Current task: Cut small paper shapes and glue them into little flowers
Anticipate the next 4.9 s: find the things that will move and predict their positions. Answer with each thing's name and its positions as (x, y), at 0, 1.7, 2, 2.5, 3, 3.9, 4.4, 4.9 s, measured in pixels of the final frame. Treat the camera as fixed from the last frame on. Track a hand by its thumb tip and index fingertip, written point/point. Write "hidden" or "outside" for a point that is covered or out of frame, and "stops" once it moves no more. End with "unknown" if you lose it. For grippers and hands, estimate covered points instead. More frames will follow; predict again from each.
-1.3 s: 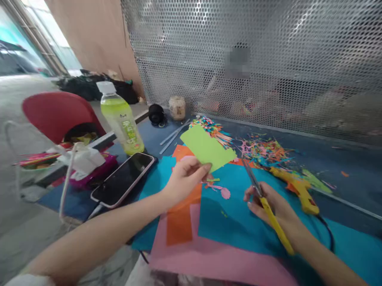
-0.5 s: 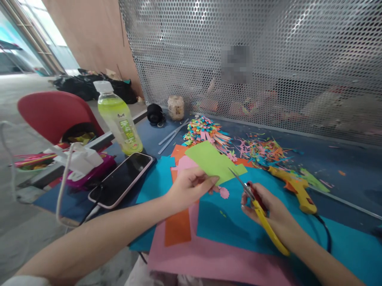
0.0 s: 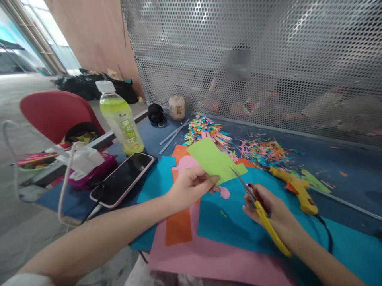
light green paper sheet: (215, 160) (218, 169) (217, 170) (219, 180) (220, 182) (208, 162) (205, 159) (207, 163)
left hand: (221, 178)/(217, 187) (223, 186)/(218, 200) (224, 187)/(220, 200) (227, 196)/(225, 207) (229, 200)/(224, 210) (220, 176)/(216, 193) (220, 175)/(215, 189) (222, 179)/(217, 188)

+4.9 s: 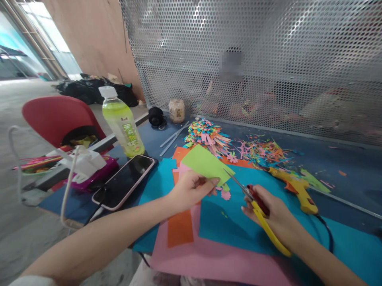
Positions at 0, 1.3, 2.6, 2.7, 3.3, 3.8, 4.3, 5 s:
light green paper sheet: (207, 164) (208, 163) (209, 167) (209, 168) (207, 156) (214, 159) (218, 162) (223, 166)
left hand: (222, 180)/(218, 189) (220, 180)/(218, 189) (220, 183)/(218, 191) (221, 183)/(218, 193) (214, 169)/(212, 185) (206, 169)/(202, 183) unknown
right hand: (241, 206)/(248, 201) (240, 210)/(247, 203) (238, 210)/(253, 209) stops

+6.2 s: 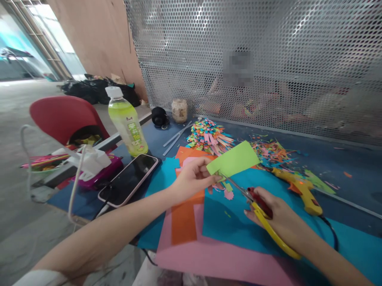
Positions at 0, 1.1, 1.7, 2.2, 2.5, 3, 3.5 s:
yellow and red handled scissors: (254, 204) (255, 204) (254, 205) (259, 194) (262, 189) (259, 190) (248, 193)
light green paper sheet: (235, 160) (236, 161) (226, 168) (235, 159) (241, 155) (236, 178) (236, 178)
small green paper leaf cutout: hidden hidden (222, 184) (222, 178) (220, 175) (219, 176) (215, 170)
left hand: (224, 179)/(216, 173) (224, 180)/(217, 174) (226, 184)/(219, 178) (225, 181)/(217, 172) (223, 177)/(219, 176) (222, 175)/(219, 176) (219, 170)/(216, 169)

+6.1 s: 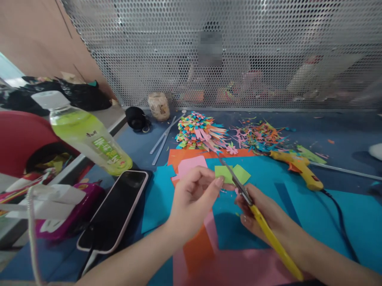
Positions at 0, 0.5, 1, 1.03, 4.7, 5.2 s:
yellow and red handled scissors: (253, 208) (256, 207) (256, 206) (256, 206) (251, 196) (251, 195)
small green paper leaf cutout: (223, 174) (224, 173) (228, 177) (228, 177) (215, 167) (214, 168)
left hand: (227, 177)/(217, 185) (226, 176)/(219, 183) (228, 179)/(222, 185) (228, 179)/(221, 185) (209, 166)/(208, 163) (215, 173)/(212, 159)

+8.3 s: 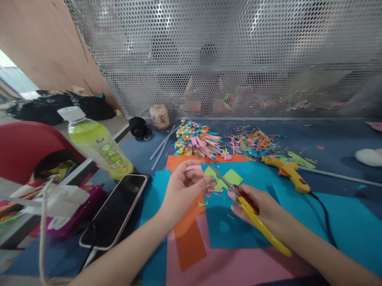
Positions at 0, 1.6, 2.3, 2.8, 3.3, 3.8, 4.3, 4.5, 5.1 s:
yellow and red handled scissors: (242, 199) hidden (241, 195) (242, 192) (254, 173) (247, 176) (248, 176) (246, 177) (246, 183)
small green paper leaf cutout: (211, 173) (211, 173) (208, 170) (206, 167) (199, 165) hidden hidden hidden (195, 175)
left hand: (213, 177)/(202, 165) (209, 174)/(200, 168) (205, 171)/(199, 163) (204, 168)/(198, 162) (197, 166)/(193, 162) (198, 174)/(200, 166) (208, 184)/(213, 174) (215, 192)/(218, 175) (215, 191)/(222, 180)

